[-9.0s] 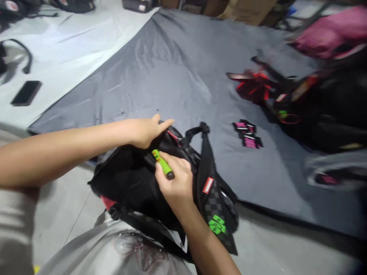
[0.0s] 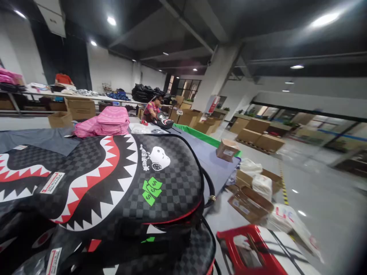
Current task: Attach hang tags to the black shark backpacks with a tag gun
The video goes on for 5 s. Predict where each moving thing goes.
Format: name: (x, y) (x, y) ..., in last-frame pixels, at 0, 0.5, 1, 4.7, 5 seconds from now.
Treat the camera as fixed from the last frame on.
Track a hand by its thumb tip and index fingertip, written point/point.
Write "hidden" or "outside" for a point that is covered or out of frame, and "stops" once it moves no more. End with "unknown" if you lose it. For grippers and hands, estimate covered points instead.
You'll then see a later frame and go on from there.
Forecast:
black checkered shark backpack: hidden (154, 211) (164, 194) (146, 269) (148, 266)
yellow gun tool with hose: hidden hidden hidden (199, 239) (204, 268)

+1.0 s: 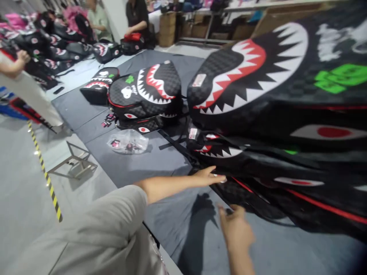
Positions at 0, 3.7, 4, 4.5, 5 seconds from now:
black checkered shark backpack: (258, 199) (171, 186) (173, 187) (171, 191) (175, 183)
yellow gun tool with hose: hidden (236, 274) (200, 264) (183, 212) (256, 272)
left hand: (225, 178)/(216, 166) (124, 165)/(126, 157) (154, 179)/(159, 160) (153, 161)/(154, 173) (147, 231)/(167, 211)
right hand: (221, 203)/(233, 207) outside/(229, 259) (197, 265)/(197, 261) (176, 211)/(181, 234) (235, 274)/outside

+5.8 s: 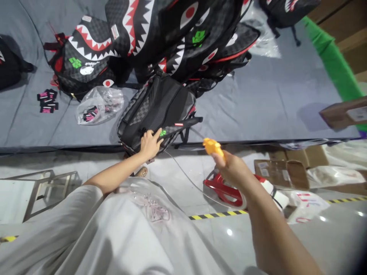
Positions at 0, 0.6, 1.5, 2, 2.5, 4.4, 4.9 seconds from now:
black checkered shark backpack: (157, 115) (162, 115) (166, 112) (166, 111) (169, 123) (195, 105) (190, 103)
yellow gun tool with hose: (213, 147) (162, 164) (163, 182) (148, 173) hidden hidden (213, 120)
left hand: (163, 142)/(163, 131) (131, 116)/(134, 123) (130, 113)/(142, 122) (130, 118)/(133, 125) (147, 116)/(147, 123) (206, 102)/(210, 101) (205, 85)/(202, 90)
right hand: (212, 154)/(214, 161) (160, 168)/(164, 168) (158, 183)/(160, 183) (145, 178)/(147, 180) unknown

